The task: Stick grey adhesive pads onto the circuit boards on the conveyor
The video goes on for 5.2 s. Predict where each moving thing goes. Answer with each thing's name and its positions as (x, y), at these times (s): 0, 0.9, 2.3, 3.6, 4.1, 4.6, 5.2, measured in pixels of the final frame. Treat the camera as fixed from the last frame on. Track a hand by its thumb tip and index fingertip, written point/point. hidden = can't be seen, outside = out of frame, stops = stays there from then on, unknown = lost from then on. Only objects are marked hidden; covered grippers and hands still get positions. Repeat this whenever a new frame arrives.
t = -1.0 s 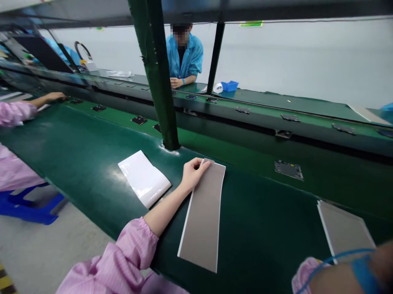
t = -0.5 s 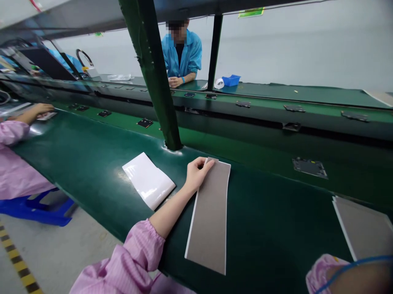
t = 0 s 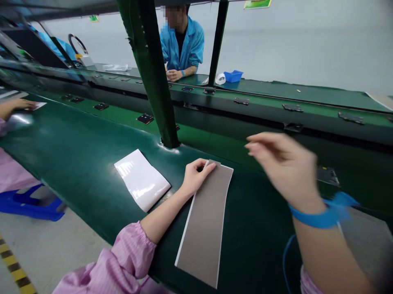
grey adhesive pad sheet: (205, 223) (201, 210) (203, 199) (201, 205) stops
black circuit board: (177, 127) (177, 127) hidden (276, 157) stops
black circuit board: (146, 118) (146, 118) (146, 118) (146, 118) (146, 118) (146, 118) (187, 130)
left hand: (214, 163)/(213, 167) (210, 160)/(210, 164) stops
right hand: (243, 148)/(238, 149) (213, 157)/(217, 163) unknown

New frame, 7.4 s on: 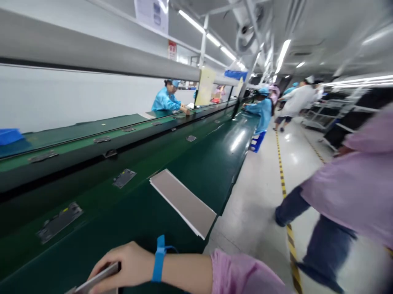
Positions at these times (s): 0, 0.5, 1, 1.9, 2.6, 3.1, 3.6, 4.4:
grey adhesive pad sheet: (101, 287) (105, 279) outside outside outside outside outside outside
right hand: outside/(86, 283) (86, 292)/(87, 278) (92, 287)/(94, 275) (90, 280)/(101, 277) (93, 276)/(98, 273) (70, 286)/(84, 281) (12, 259)/(33, 250) (14, 240)/(23, 238)

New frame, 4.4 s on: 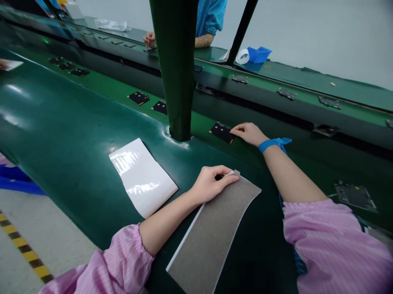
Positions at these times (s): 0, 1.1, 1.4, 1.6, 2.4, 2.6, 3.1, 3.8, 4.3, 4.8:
black circuit board: (222, 132) (264, 149) (367, 208) stops
black circuit board: (160, 107) (160, 107) (160, 107) (160, 107) (160, 107) (160, 107) (203, 126) (209, 126) (252, 142) (319, 177)
right hand: (230, 132)/(230, 134) (263, 152)/(271, 130) (257, 160)/(253, 157) (236, 173)/(235, 173) (243, 164)/(244, 169) (222, 131)/(223, 134) (212, 124)/(212, 128) (204, 138)/(203, 117) (261, 147)/(271, 123) (232, 168)/(230, 172)

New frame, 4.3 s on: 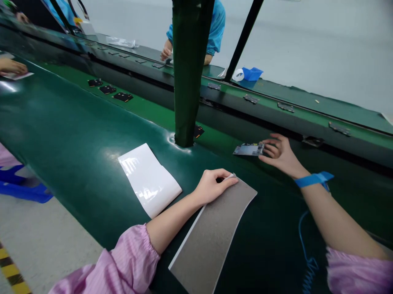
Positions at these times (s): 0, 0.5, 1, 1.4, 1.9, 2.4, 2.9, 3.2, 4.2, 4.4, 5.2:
grey adhesive pad sheet: (210, 234) (211, 234) (210, 235) (210, 232) (210, 234) (210, 233) (211, 231) (217, 234) (229, 245) (229, 241) (234, 245)
black circuit board: (249, 149) (305, 179) stops
black circuit board: (198, 131) (198, 131) (198, 131) (210, 137) (218, 140) (219, 139) (336, 195) stops
left hand: (239, 179)/(237, 182) (238, 180)/(237, 182) (239, 179)/(238, 181) (238, 178)/(237, 181) (238, 179)/(238, 181) (238, 178)/(236, 181) (235, 174)/(233, 177) (236, 172)/(230, 174) (242, 184)/(229, 191) (245, 184)/(235, 184) (245, 186)/(235, 184)
right hand: (257, 154)/(265, 134) (232, 171)/(230, 176) (225, 147)/(226, 150) (217, 136)/(217, 139) (223, 140)/(224, 142) (213, 146)/(218, 125) (246, 162)/(250, 144) (246, 186)/(243, 179) (258, 185)/(252, 191) (261, 185)/(256, 192) (266, 188)/(260, 194)

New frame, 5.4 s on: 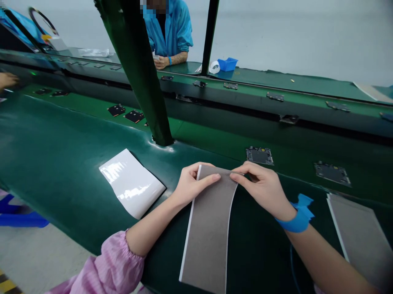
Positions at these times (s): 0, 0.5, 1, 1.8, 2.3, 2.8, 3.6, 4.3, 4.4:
grey adhesive pad sheet: (209, 226) (205, 225) (201, 225) (199, 218) (196, 213) (195, 214) (199, 214) stops
left hand: (221, 176)/(215, 172) (218, 172)/(207, 178) (220, 175)/(214, 176) (219, 169)/(210, 172) (218, 169)/(210, 171) (218, 169)/(210, 171) (214, 163)/(208, 166) stops
right hand: (230, 172)/(231, 179) (235, 171)/(233, 173) (235, 171)/(236, 177) (210, 137)/(213, 142) (191, 127)/(191, 130) (198, 131)/(199, 133) (220, 159)/(225, 164) (217, 137)/(220, 143) (207, 131)/(210, 135)

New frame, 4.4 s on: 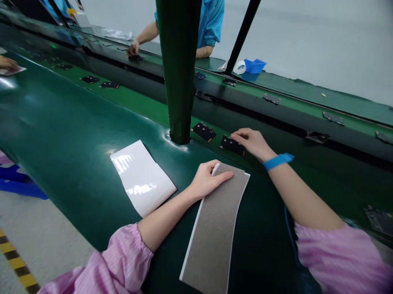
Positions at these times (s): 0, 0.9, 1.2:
right hand: (228, 136)/(230, 140) (227, 134)/(229, 131) (243, 168)/(242, 171)

